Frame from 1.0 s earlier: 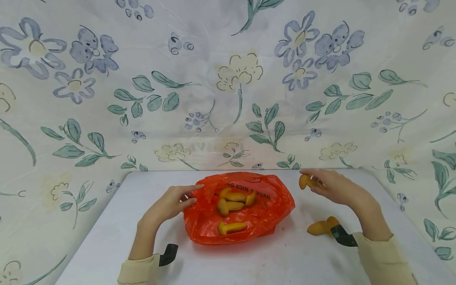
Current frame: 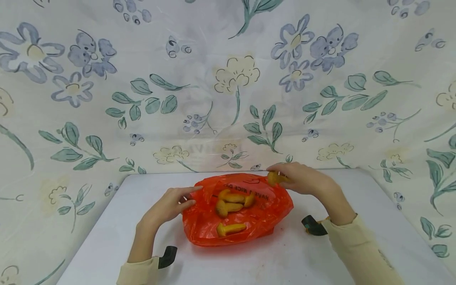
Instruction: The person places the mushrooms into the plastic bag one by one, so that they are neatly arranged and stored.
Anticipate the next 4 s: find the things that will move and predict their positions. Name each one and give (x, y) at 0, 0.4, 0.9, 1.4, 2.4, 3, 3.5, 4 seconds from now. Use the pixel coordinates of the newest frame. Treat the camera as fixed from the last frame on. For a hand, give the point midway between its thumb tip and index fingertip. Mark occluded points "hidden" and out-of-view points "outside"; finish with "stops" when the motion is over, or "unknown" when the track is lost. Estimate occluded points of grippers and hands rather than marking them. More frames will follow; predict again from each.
yellow-brown mushroom: (279, 178) (263, 183) (250, 192) (243, 198) (235, 204) (238, 209) (241, 213) (241, 213)
right hand: (260, 180) (244, 186) (231, 194) (225, 199) (217, 205) (217, 205) (220, 203) (229, 197)

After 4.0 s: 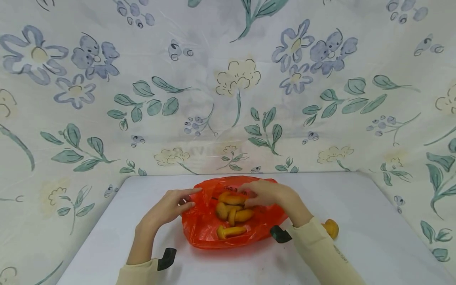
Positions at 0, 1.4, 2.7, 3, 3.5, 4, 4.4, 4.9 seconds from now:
right hand: (229, 199) (279, 191) (294, 214) (298, 218) (304, 222) (305, 222) stops

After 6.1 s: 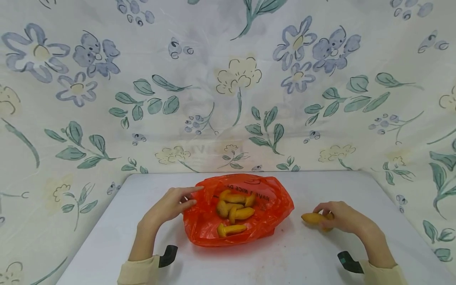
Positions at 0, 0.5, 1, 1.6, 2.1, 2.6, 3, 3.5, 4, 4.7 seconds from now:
yellow-brown mushroom: (318, 219) (319, 215) (319, 210) (320, 192) (306, 184) (290, 180) (280, 181) (266, 186) (253, 197) (245, 203)
right hand: (303, 220) (304, 217) (304, 211) (304, 195) (290, 185) (275, 182) (266, 183) (252, 189) (239, 198) (233, 202)

